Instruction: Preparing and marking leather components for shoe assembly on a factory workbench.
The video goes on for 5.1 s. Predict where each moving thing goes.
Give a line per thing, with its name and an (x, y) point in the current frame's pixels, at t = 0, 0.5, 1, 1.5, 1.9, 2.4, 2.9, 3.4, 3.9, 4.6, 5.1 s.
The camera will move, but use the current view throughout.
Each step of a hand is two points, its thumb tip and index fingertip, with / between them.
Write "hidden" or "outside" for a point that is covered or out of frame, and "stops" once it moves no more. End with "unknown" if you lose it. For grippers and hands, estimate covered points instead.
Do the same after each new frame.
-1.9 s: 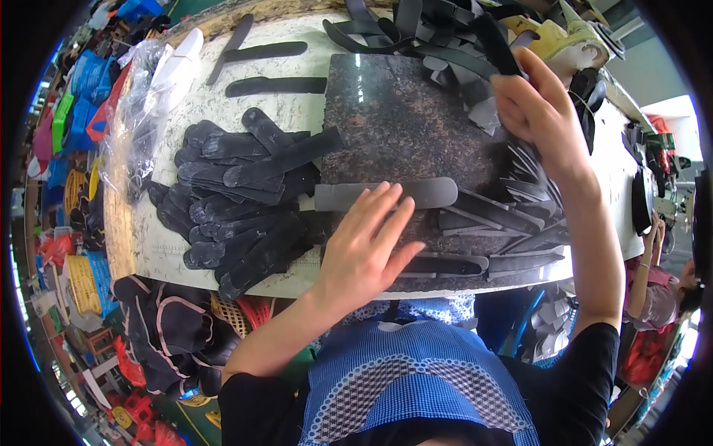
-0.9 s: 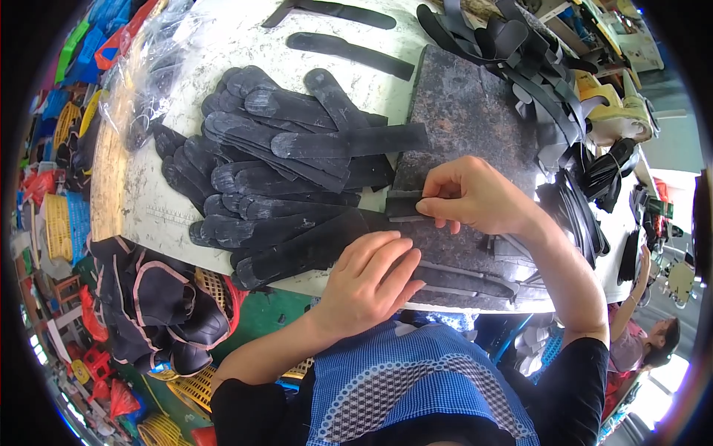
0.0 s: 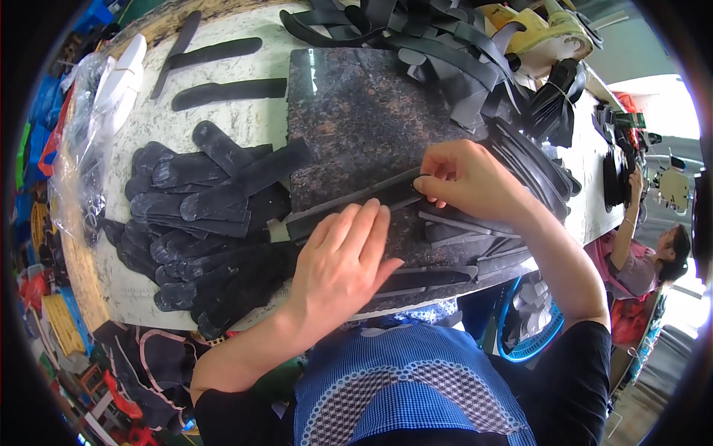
grey leather strip: (356, 207) (386, 183) (468, 213) (452, 208) (430, 216) (419, 245) hidden hidden hidden hidden hidden
narrow black strip: (359, 202) (387, 177) (466, 213) (449, 206) (431, 215) (422, 243) hidden hidden hidden hidden hidden
grey-edged black leather strap: (418, 280) (418, 280) (400, 270) (490, 254) (489, 254) (493, 277) hidden hidden hidden hidden hidden
small stack of leather straps: (468, 229) (468, 229) (468, 229) (468, 229) (464, 229) (473, 253) (426, 239) (441, 182) (441, 182) (441, 182) hidden
large stack of leather straps: (529, 167) (529, 167) (529, 167) (529, 167) (529, 167) (529, 167) (529, 167) (529, 167) (516, 175) (508, 176) (497, 167)
left hand: (388, 262)/(385, 214) (377, 217)/(383, 187) (399, 314)/(419, 278) (438, 239)/(462, 219) (422, 251)/(458, 224) (419, 289)/(443, 249) (371, 266)/(374, 238) (356, 219)/(367, 176) (429, 282)/(451, 249) (350, 172)/(353, 149) (426, 83)/(475, 137)
right hand: (421, 181)/(434, 184) (416, 176)/(429, 169) (449, 271)/(466, 273) (481, 285)/(502, 243) (461, 289)/(476, 251) (480, 283)/(482, 275) (425, 230)/(437, 214) (508, 121)/(507, 83) (511, 215)/(527, 137) (523, 213)/(520, 148) (513, 152)/(553, 119)

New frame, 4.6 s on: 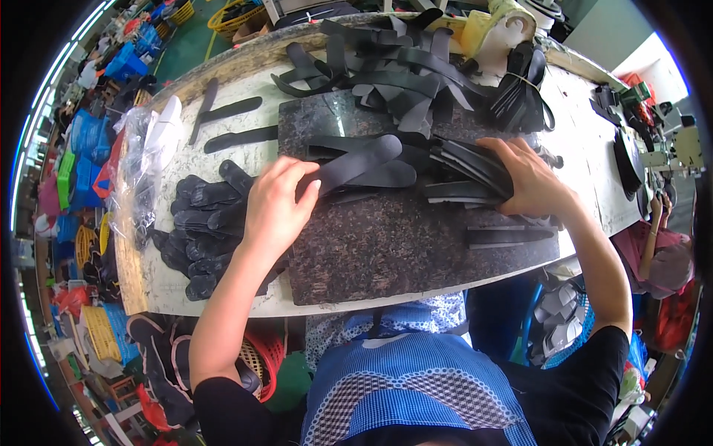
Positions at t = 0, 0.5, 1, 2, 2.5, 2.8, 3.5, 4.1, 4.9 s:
large stack of leather straps: (479, 173) (421, 156) (346, 164) (358, 161) stops
black leather strap: (510, 235) (510, 235) (510, 235) (510, 235) (502, 238) (506, 230) (492, 227) (510, 223) (514, 207)
black leather strap: hidden (494, 194) (489, 188) (484, 181) (518, 192) (524, 177) (478, 182) stops
black leather strap: hidden hidden hidden (411, 228) (398, 231) (390, 232) stops
left hand: (318, 186)/(319, 169) (324, 109)/(404, 138) (314, 185)/(319, 161) (373, 234)/(378, 221) (473, 199)/(484, 179) (498, 160)/(502, 153) (436, 183)/(444, 167) (467, 214)/(496, 207) (485, 199)/(494, 183)
right hand: (504, 207)/(483, 143) (445, 141)/(425, 94) (389, 190)/(336, 201) (498, 193)/(497, 176) (542, 242)/(534, 227) (455, 257)/(459, 245) (539, 189)/(551, 177) (480, 258)/(482, 256) (502, 323)/(497, 345)

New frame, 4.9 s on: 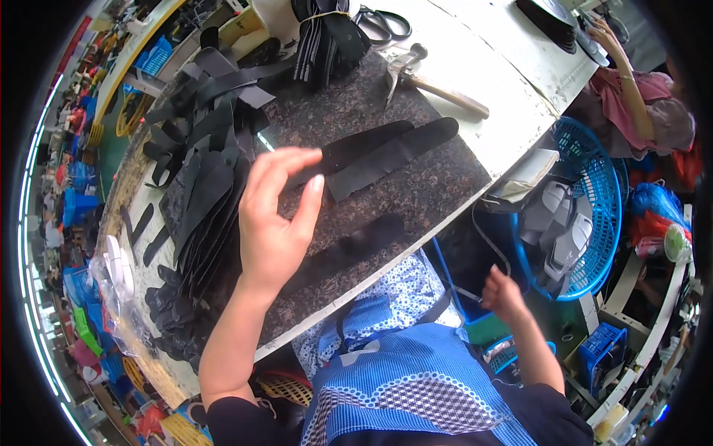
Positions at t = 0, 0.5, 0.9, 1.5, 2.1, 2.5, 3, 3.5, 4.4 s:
black leather strap: (392, 157) (392, 157) (392, 157) (392, 157) (406, 149) (412, 148) stops
black leather strap: (351, 149) (351, 149) (351, 149) (351, 149) (351, 149) (351, 156) (366, 130) stops
black leather strap: (340, 253) (340, 253) (340, 253) (340, 253) (340, 253) (340, 253) (312, 263) (260, 244) (260, 244)
thin silver marking pen: (474, 297) (440, 279) (389, 247) (475, 185) (390, 171) (355, 152) (356, 263) (307, 268) (297, 259)
left hand: (325, 184)/(323, 161) (413, 247)/(428, 282) (327, 213)/(329, 253) (350, 226)/(368, 265) (349, 233)/(345, 201) (305, 199)/(306, 184) (300, 299)/(297, 287) (283, 316)/(272, 310) (278, 307)/(261, 305)
right hand: (493, 263)/(496, 290) (504, 105)/(496, 178) (429, 228)/(416, 223) (443, 193)/(420, 219) (361, 175)/(357, 178) (326, 162)/(328, 163) (326, 278)/(322, 271) (284, 279)/(281, 278) (279, 260)/(277, 264)

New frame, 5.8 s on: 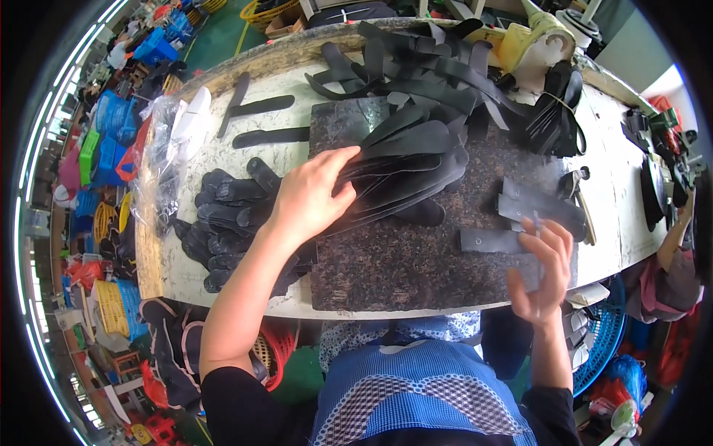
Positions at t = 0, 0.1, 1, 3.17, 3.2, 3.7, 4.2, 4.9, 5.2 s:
large stack of leather straps: (384, 167) (387, 166) (385, 182) stops
thin silver marking pen: (535, 226) (528, 228) (443, 285) (466, 306) (458, 304) (412, 269) (412, 261) (528, 299) (540, 316)
few black leather straps: hidden hidden (421, 254) (440, 251) (440, 251) (396, 261) (401, 259) (417, 256) (544, 202)
left hand: (349, 185)/(355, 144) (342, 176)/(357, 141) (379, 301)/(381, 291) (400, 270)/(399, 258) (393, 285)/(392, 273) (377, 311)/(379, 299) (377, 302)/(372, 294) (372, 278)/(364, 277) (480, 224)/(476, 217)
right hand: (516, 272)/(526, 238) (508, 266)/(514, 236) (417, 286)/(410, 286) (435, 302)/(432, 296) (427, 299)/(424, 293) (389, 267)/(385, 266) (387, 261)/(386, 261) (528, 290)/(507, 297) (533, 310)/(513, 312)

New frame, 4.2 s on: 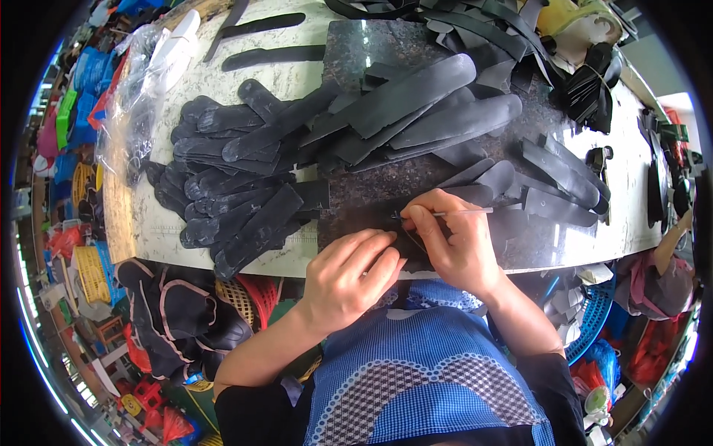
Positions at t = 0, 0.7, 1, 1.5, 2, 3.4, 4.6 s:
thin silver marking pen: (443, 213) (568, 272) (574, 290) (480, 240) (456, 211) (438, 245) (548, 296)
few black leather straps: (423, 210) (445, 207) (585, 171) (563, 157) (563, 157) (563, 157) hidden
few black leather straps: (488, 228) (488, 228) (488, 228) (466, 205) (466, 206) (448, 210) (583, 175)
left hand: (395, 260)/(392, 251) (394, 231)/(387, 230) (534, 180)/(534, 171) (408, 271)/(411, 255) (402, 264)/(406, 252) (364, 246)/(372, 233) (568, 199)/(580, 154)
right hand: (414, 211)/(411, 210) (570, 262)/(545, 266) (569, 283)/(548, 284) (458, 240)/(453, 237) (426, 213)/(422, 214) (408, 245)/(407, 244) (541, 294)/(525, 300)

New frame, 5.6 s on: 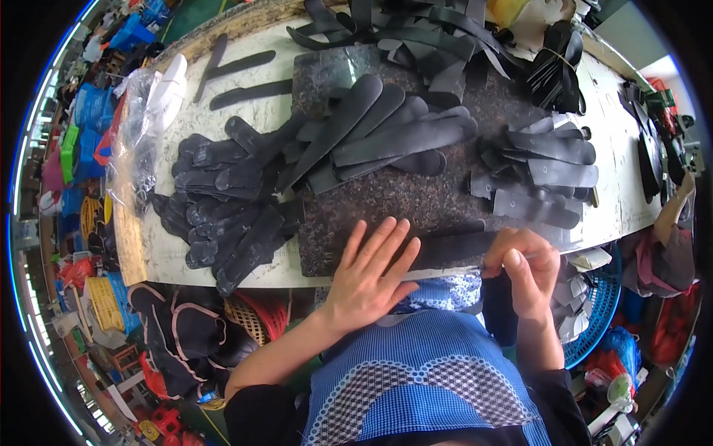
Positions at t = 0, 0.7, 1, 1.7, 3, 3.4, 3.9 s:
thin silver marking pen: (529, 256) (443, 256) (439, 248) (441, 240) (500, 187) (472, 245) (425, 259)
few black leather straps: (437, 250) (406, 250) (395, 261) (396, 258) (536, 133) stops
few black leather straps: hidden hidden hidden hidden (407, 239) (405, 252) (392, 255)
left hand: (406, 280)/(414, 241) (382, 276)/(380, 261) (379, 291)/(386, 284) (378, 283)/(389, 273) (388, 251)/(397, 229) (374, 278)/(376, 269) (365, 278)/(365, 270)
right hand: (506, 252)/(489, 261) (414, 251)/(414, 251) (415, 242)/(410, 246) (416, 239)/(409, 246) (491, 177)/(472, 193) (460, 243)/(453, 243) (395, 261)/(393, 257)

